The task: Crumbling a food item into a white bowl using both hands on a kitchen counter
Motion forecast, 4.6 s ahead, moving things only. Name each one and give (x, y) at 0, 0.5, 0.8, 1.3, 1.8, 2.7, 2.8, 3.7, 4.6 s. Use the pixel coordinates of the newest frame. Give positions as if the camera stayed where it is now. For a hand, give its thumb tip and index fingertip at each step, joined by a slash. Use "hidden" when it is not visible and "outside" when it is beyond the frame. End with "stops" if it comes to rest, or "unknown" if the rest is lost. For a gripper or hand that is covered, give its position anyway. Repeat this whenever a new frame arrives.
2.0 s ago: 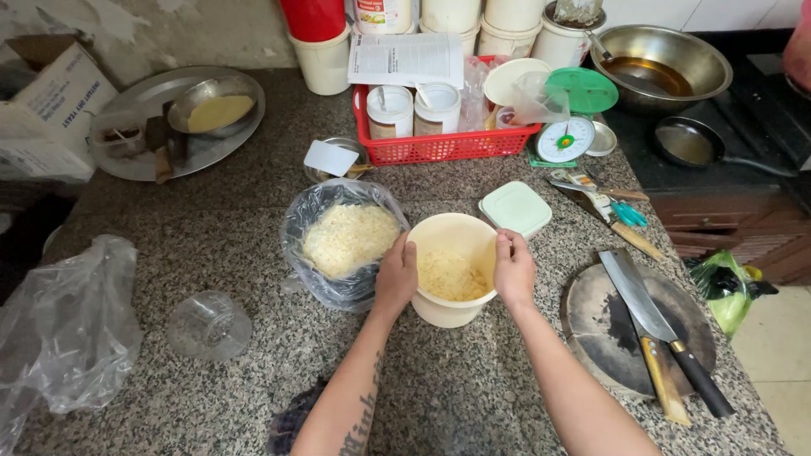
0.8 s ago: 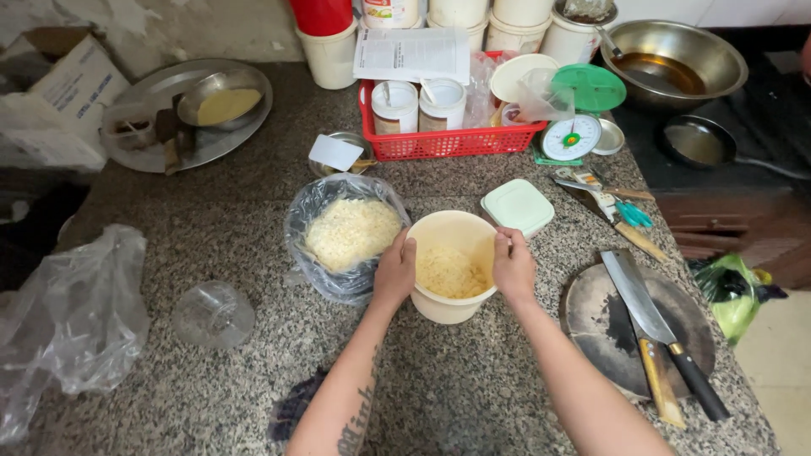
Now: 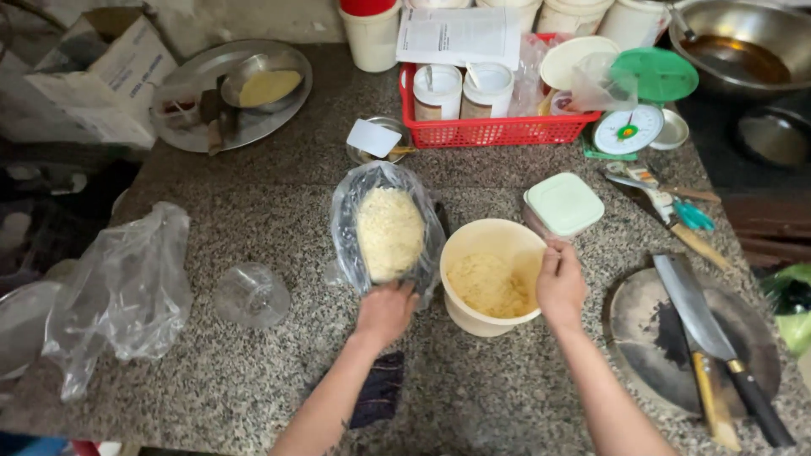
white plastic bowl: (494, 275) (497, 269) (502, 280) (500, 292) stops
small clump of shredded cheese: hidden hidden hidden (361, 246) (364, 250) (510, 285) (511, 284) (492, 271) (494, 271)
left hand: (418, 296)/(412, 284) (401, 268)/(401, 257) (390, 236)/(393, 231) (369, 244)/(372, 238) (364, 241)/(368, 234) (498, 271)/(508, 262) (498, 268)/(506, 259) (486, 263)/(489, 261) (485, 263)/(489, 262)
right hand: (552, 248)/(548, 243) (558, 242)/(551, 238) (557, 252)/(548, 246) (552, 246)/(545, 234) (473, 330)/(468, 328) (511, 276)/(496, 270) (512, 277)/(498, 270) (502, 268)/(488, 268) (502, 270)/(494, 266)

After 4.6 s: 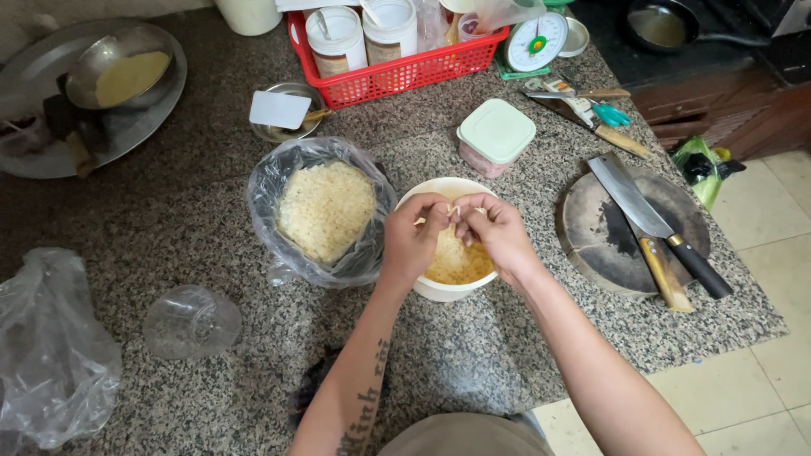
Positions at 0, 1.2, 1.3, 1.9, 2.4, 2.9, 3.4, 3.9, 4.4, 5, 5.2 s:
small clump of shredded cheese: (454, 213) (479, 214) (482, 210) (482, 211) (469, 216) (478, 210) (477, 214) (479, 215) (471, 217) stops
right hand: (462, 209)/(453, 207) (464, 204)/(459, 206) (473, 199)/(465, 204) (469, 201)/(461, 207) (484, 193)/(463, 186) (472, 208)/(470, 183) (461, 208)/(451, 209) (463, 206)/(457, 205) (456, 213)/(452, 210) stops

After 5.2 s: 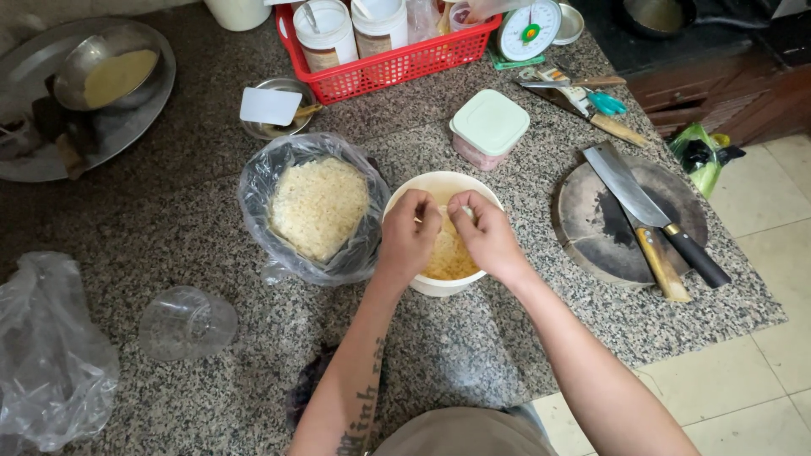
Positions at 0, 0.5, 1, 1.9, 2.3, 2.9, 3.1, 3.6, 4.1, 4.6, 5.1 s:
left hand: (432, 206)/(432, 208) (446, 206)/(443, 204) (421, 193)/(428, 195) (432, 198)/(437, 200) (439, 206)/(437, 204) (447, 206)/(444, 201) (442, 206)/(442, 202) (436, 205)/(435, 204) (440, 205)/(441, 203) (415, 192)/(423, 197) (453, 218)/(452, 211)
right hand: (452, 206)/(447, 209) (452, 199)/(448, 203) (473, 192)/(464, 201) (457, 195)/(452, 199) (446, 204)/(443, 202) (462, 195)/(459, 194) (448, 205)/(447, 201) (450, 204)/(448, 201) (447, 209)/(446, 204) (465, 197)/(454, 194) (461, 208)/(452, 178)

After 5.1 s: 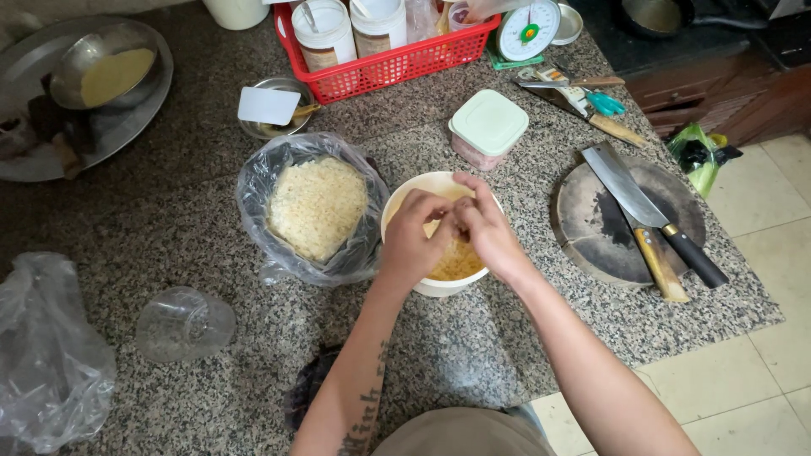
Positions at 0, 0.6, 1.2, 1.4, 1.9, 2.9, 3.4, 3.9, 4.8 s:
left hand: (452, 218)/(451, 211) (437, 202)/(439, 197) (442, 206)/(439, 202) (424, 198)/(428, 201) (430, 199)/(429, 199) (441, 203)/(439, 203) (439, 203)/(439, 202) (442, 204)/(440, 202) (428, 199)/(431, 198)
right hand: (461, 208)/(451, 178) (451, 203)/(445, 201) (452, 200)/(447, 205) (462, 195)/(452, 206) (449, 205)/(441, 213) (450, 203)/(446, 210) (448, 201)/(443, 212) (449, 198)/(440, 215) (459, 209)/(448, 187)

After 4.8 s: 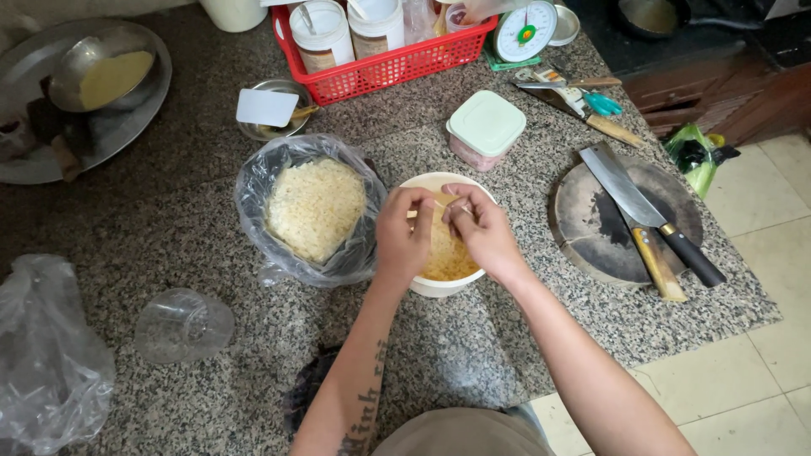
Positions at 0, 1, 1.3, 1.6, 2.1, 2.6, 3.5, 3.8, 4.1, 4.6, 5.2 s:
left hand: (426, 200)/(429, 198) (436, 203)/(436, 199) (426, 197)/(431, 200) (433, 203)/(432, 203) (428, 204)/(426, 196) (445, 214)/(447, 208) (431, 200)/(433, 198) (422, 197)/(425, 195) (438, 207)/(434, 200) stops
right hand: (457, 209)/(446, 188) (447, 202)/(444, 204) (459, 201)/(452, 207) (456, 205)/(449, 209) (448, 205)/(441, 206) (457, 216)/(446, 181) (457, 209)/(441, 199) (455, 199)/(448, 202) (446, 201)/(441, 205) (446, 202)/(442, 203) (447, 203)/(442, 212)

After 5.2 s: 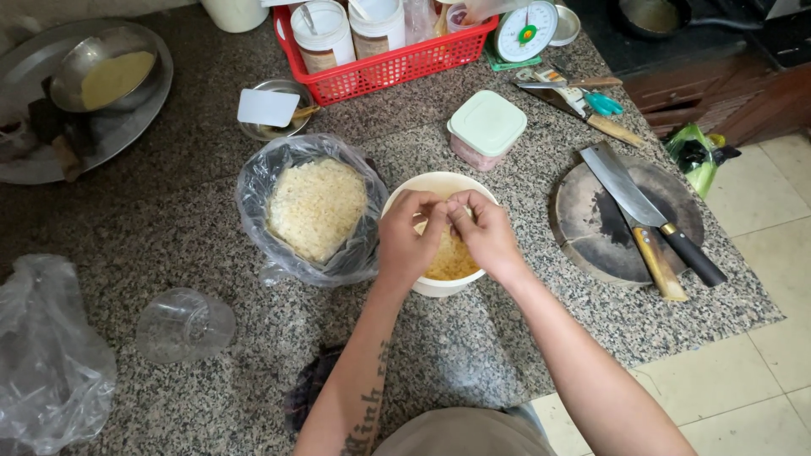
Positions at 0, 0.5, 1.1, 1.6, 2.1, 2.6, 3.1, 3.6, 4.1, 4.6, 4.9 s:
small clump of shredded cheese: (463, 212) (455, 205) (457, 202) (456, 203) (467, 207) (465, 211) (467, 210) (459, 207) (457, 207) (443, 206) (439, 206)
left hand: (442, 206)/(440, 201) (443, 207)/(439, 202) (430, 203)/(429, 200) (425, 200)/(426, 196) (426, 201)/(427, 198) (435, 204)/(437, 202) (426, 198)/(429, 202) (448, 209)/(446, 203) (453, 211)/(450, 202) (432, 198)/(434, 198) (424, 197)/(427, 195)
right hand: (448, 202)/(443, 212) (455, 198)/(448, 207) (463, 195)/(455, 205) (461, 196)/(451, 207) (454, 198)/(448, 202) (445, 203)/(441, 201) (453, 201)/(447, 204) (465, 209)/(456, 182) (462, 205)/(448, 183) (454, 204)/(439, 197) (446, 204)/(439, 209)

